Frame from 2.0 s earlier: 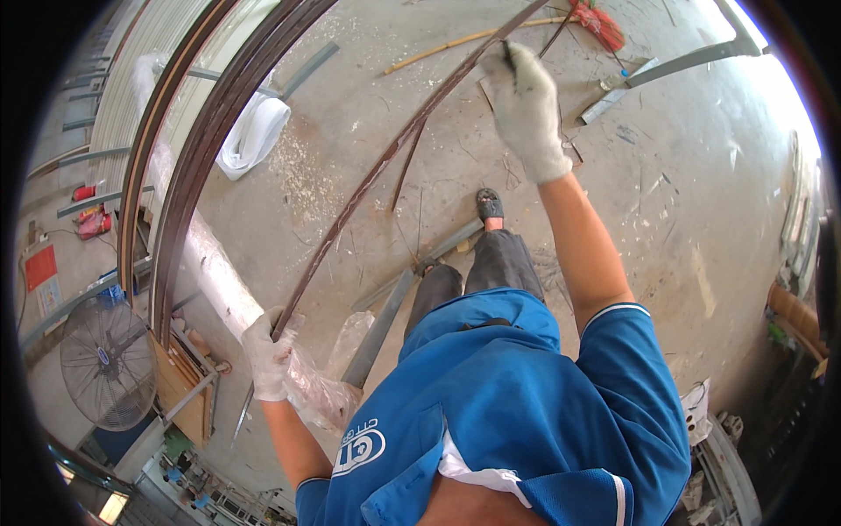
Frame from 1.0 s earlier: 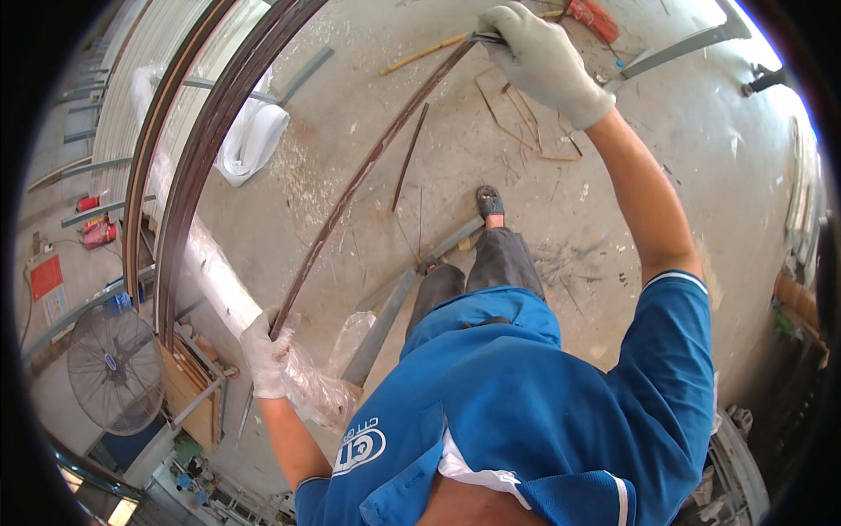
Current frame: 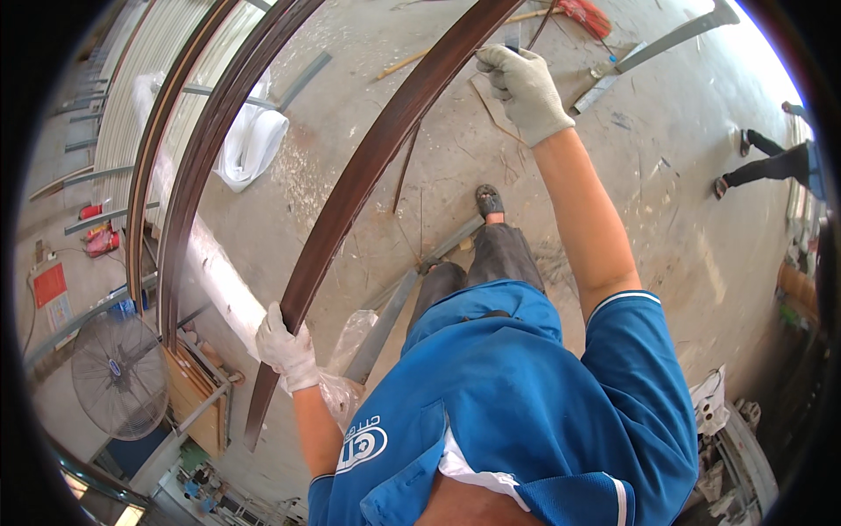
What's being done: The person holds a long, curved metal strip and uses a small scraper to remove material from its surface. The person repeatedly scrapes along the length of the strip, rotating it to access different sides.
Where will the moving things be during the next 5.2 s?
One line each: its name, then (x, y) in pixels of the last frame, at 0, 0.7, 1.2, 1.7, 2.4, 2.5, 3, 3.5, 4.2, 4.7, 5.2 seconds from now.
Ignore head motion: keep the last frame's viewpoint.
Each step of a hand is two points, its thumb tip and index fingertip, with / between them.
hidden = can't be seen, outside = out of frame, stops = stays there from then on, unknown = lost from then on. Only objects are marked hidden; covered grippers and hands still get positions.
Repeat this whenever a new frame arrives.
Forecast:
long curved brown metal strip: (371, 158) (372, 161) (372, 158) (369, 164) (365, 166) (364, 167) (363, 167) (358, 169) (356, 168) (359, 167) (368, 165)
small black scraper: (513, 45) (517, 53) (511, 44) (511, 52) (519, 55) (511, 55) (503, 56) (511, 65) (481, 41) (515, 44) (517, 43)
right hand: (481, 51)/(479, 57) (484, 61)/(476, 60) (477, 53)/(475, 57) (483, 56)/(483, 55) (479, 55)/(486, 40) (477, 47)/(482, 32) (478, 47)/(484, 41) (477, 51)/(488, 46) (466, 36)/(470, 26) (481, 48)/(476, 43) (485, 52)/(478, 54)

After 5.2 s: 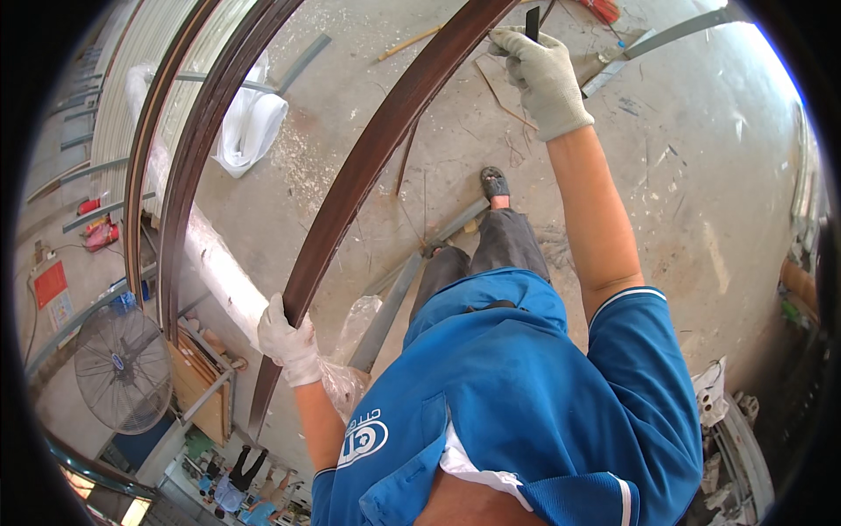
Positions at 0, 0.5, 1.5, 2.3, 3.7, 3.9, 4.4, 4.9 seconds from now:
long curved brown metal strip: (372, 149) (375, 149) (354, 114) (341, 189) (337, 191) (340, 180) (365, 181) (367, 189)
small black scraper: (532, 25) (527, 31) hidden hidden hidden outside (492, 77) (424, 131)
left hand: (298, 309)/(279, 293) (299, 309)/(279, 293) (290, 302)/(285, 308) (302, 297)/(300, 290) (301, 299)/(302, 291) (299, 294)/(296, 289) (307, 303)/(295, 301) (307, 303)/(290, 298)
right hand: (499, 33)/(490, 34) (499, 36)/(498, 35) (417, 63)/(382, 41) (328, 265)/(314, 259) (345, 192)/(331, 174) (459, 18)/(451, 4) (491, 83)/(478, 82) (421, 145)/(419, 130)

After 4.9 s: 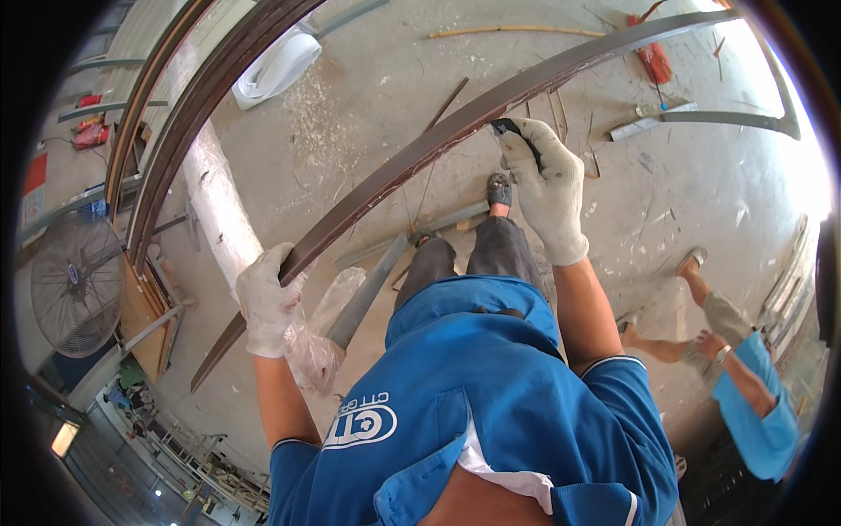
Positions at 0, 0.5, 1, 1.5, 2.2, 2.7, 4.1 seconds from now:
long curved brown metal strip: (410, 160) (400, 160) (398, 162) (404, 155) (418, 142) stops
small black scraper: (510, 129) (506, 149) (455, 192) (463, 167) (554, 98) (561, 108) (555, 117)
right hand: (503, 140)/(504, 125) (488, 138)/(477, 105) (452, 194)/(439, 182) (461, 151)/(447, 130) (507, 94)/(507, 109) (516, 102)/(511, 113) (519, 112)/(519, 112)

